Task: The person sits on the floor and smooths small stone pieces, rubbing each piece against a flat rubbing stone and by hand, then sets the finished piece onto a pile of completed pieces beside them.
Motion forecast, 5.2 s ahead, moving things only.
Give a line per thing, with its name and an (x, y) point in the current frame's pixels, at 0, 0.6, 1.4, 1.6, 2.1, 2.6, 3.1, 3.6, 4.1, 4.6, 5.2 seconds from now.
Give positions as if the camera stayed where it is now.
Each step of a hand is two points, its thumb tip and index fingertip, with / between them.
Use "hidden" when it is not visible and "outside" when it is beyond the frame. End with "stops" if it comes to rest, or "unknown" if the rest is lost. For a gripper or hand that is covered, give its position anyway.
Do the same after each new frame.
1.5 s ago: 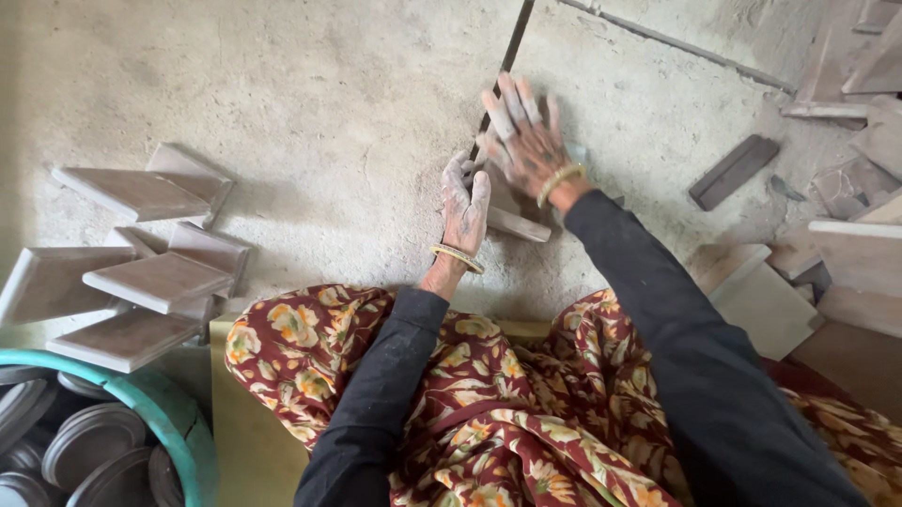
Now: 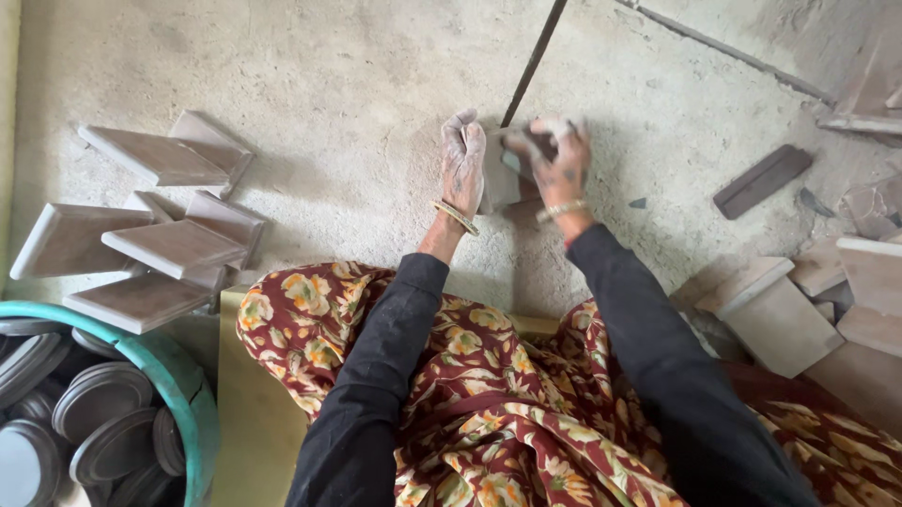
T-shaped brown slab stand: (505, 172) (528, 156) (523, 156) (521, 153) (513, 157) (508, 155) (496, 165) (512, 151) (508, 155) (517, 172) (515, 177)
pale grey sandpaper piece: (513, 158) hidden hidden hidden hidden hidden hidden hidden hidden (604, 142) (524, 159)
left hand: (473, 127)/(472, 115) (469, 130)/(456, 111) (472, 130)/(458, 110) (473, 127)/(457, 110) (489, 126)/(475, 116) (485, 131)/(470, 117) (478, 125)/(467, 111) (483, 130)/(468, 113) (497, 141)/(476, 124) (503, 209)/(475, 133) (501, 208)/(493, 139)
right hand: (511, 141)/(536, 132) (506, 216)/(494, 162) (511, 233)/(512, 195) (525, 207)/(503, 162) (530, 206)/(532, 149) (517, 165)/(538, 121) (518, 162)/(500, 126) (507, 175)/(527, 129) (525, 149)/(554, 116) (585, 141)/(590, 115) (551, 179)/(565, 178)

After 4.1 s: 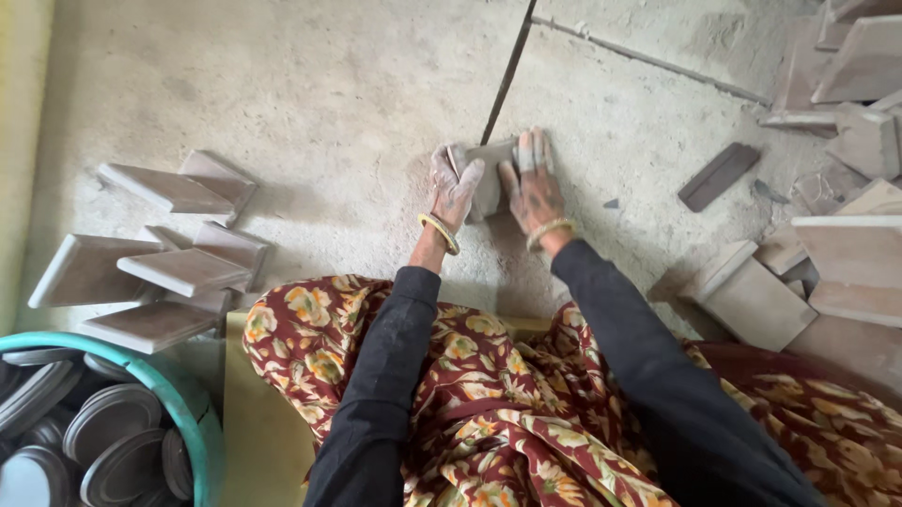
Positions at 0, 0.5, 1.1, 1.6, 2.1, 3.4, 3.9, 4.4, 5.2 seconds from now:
T-shaped brown slab stand: (490, 176) (501, 190) (500, 197) (503, 195) (505, 198) (466, 200) (438, 211) (471, 175) (484, 192)
pale grey sandpaper piece: hidden (576, 156) (506, 180) (519, 178) (547, 171) (508, 181) (453, 168) (540, 148) (475, 182)
left hand: (480, 163)/(459, 151) (491, 225)/(459, 159) (489, 226)/(475, 164) (490, 223)/(483, 157) (484, 224)/(473, 162) (472, 200)/(461, 180) (439, 207)/(431, 197) (461, 173)/(443, 151) (426, 174)/(429, 155)
right hand: (505, 170)/(529, 139) (559, 156)/(561, 134) (533, 196)/(546, 194) (534, 196)/(537, 174) (534, 186)/(538, 171) (485, 192)/(497, 154) (443, 185)/(455, 145) (533, 158)/(522, 150) (427, 201)/(456, 156)

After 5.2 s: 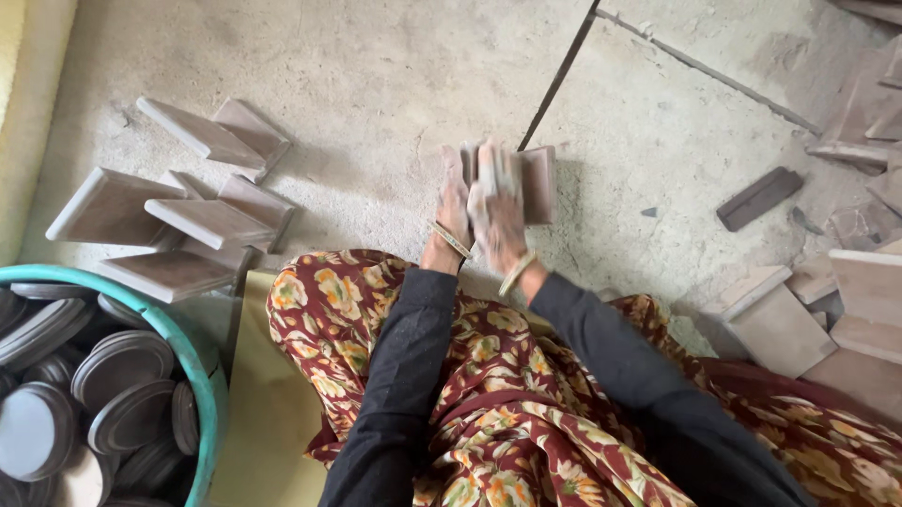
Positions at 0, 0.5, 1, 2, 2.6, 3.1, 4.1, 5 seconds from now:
T-shaped brown slab stand: (513, 183) (502, 186) (529, 188) (536, 174) (543, 163) (549, 168) stops
pale grey sandpaper piece: (507, 172) (529, 206) (549, 238) (530, 254) (522, 223) (682, 197) (565, 255) (602, 201)
left hand: (460, 157)/(460, 139) (478, 149)/(486, 142) (514, 151)/(503, 139) (542, 171)/(517, 149) (516, 133)/(495, 103) (493, 142)/(497, 136) (471, 304)/(479, 245) (562, 276)/(568, 239)
right hand: (457, 185)/(490, 143) (499, 149)/(507, 112) (531, 187)/(543, 166) (519, 271)/(537, 213) (520, 223)/(522, 183) (683, 210)/(653, 168) (561, 244)/(553, 221) (588, 195)/(583, 165)

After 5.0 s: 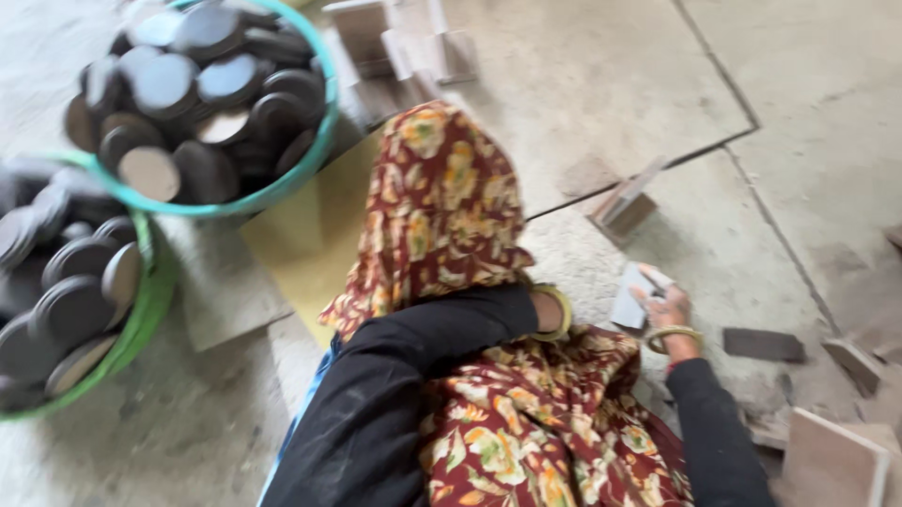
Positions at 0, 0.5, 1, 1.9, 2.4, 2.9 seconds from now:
pale grey sandpaper piece: (634, 296) (663, 297) (690, 312) (684, 286) (703, 295) (624, 272)
left hand: (563, 330)/(588, 308) (564, 281)/(569, 270) outside (585, 289)/(590, 279) (663, 449)/(699, 455) (498, 217)/(513, 209)
right hand: (627, 283)/(639, 260) (656, 277)/(667, 255) (687, 304)/(698, 286) (682, 275)/(693, 258) (700, 290)/(714, 270) (637, 276)/(654, 254)

